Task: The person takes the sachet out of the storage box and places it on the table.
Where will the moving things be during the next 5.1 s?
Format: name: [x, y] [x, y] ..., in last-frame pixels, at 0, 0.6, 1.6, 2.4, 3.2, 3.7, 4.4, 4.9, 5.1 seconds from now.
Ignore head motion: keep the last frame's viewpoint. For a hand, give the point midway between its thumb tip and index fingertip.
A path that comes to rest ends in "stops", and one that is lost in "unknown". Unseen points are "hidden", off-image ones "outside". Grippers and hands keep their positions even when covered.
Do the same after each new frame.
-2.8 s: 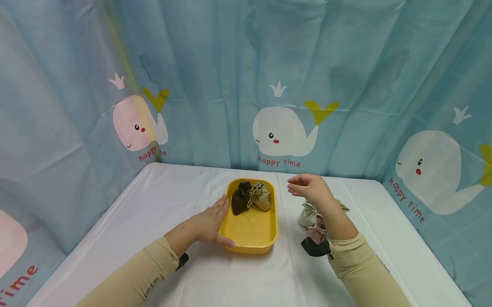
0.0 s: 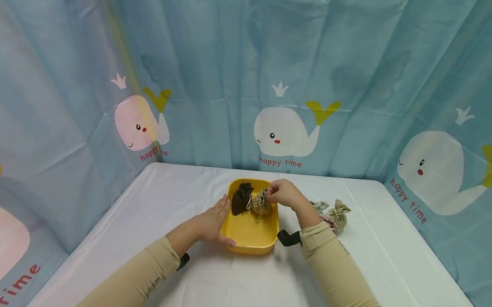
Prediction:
beige drawstring sachet: [261, 204] [260, 208] [261, 209] [284, 197] [326, 197] [354, 201] [362, 226] [353, 234] [348, 238]
right hand: [263, 200] [266, 202] [262, 198] [288, 185] [334, 181] [364, 186] [373, 212] [362, 220] [352, 224]

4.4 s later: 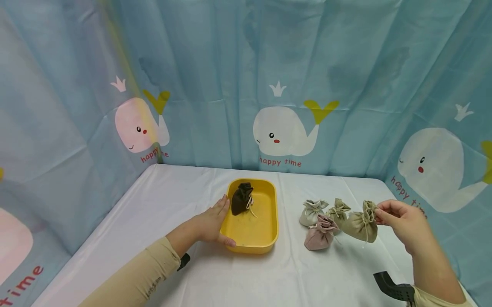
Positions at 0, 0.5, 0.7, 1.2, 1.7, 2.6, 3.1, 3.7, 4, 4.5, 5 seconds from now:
beige drawstring sachet: [361, 224] [351, 232] [347, 236] stops
right hand: [372, 211] [361, 218] [351, 222] [348, 225] [350, 226] [355, 215] [348, 207] [319, 195] [291, 188] [263, 187] [246, 193]

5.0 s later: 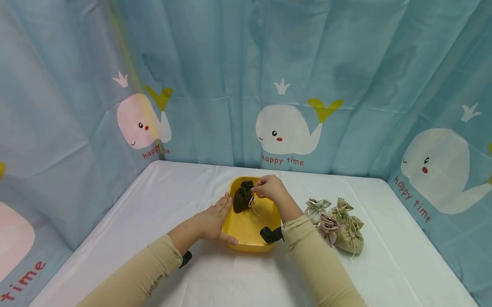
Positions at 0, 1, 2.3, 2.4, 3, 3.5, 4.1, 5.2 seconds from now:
dark brown drawstring sachet: [243, 197] [245, 199] [258, 210] [258, 210] [258, 210] [258, 210] [259, 206] [260, 201]
right hand: [248, 191] [254, 194] [265, 189] [266, 190] [257, 197] [256, 197] [259, 194] [261, 189]

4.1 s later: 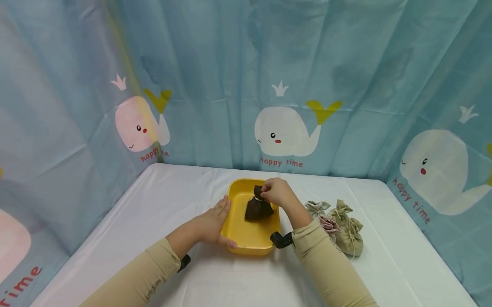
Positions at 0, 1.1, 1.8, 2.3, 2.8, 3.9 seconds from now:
dark brown drawstring sachet: [258, 208] [258, 203] [283, 196] [310, 194] [342, 196] [375, 210]
right hand: [257, 196] [260, 191] [288, 185] [319, 183] [352, 185] [387, 201]

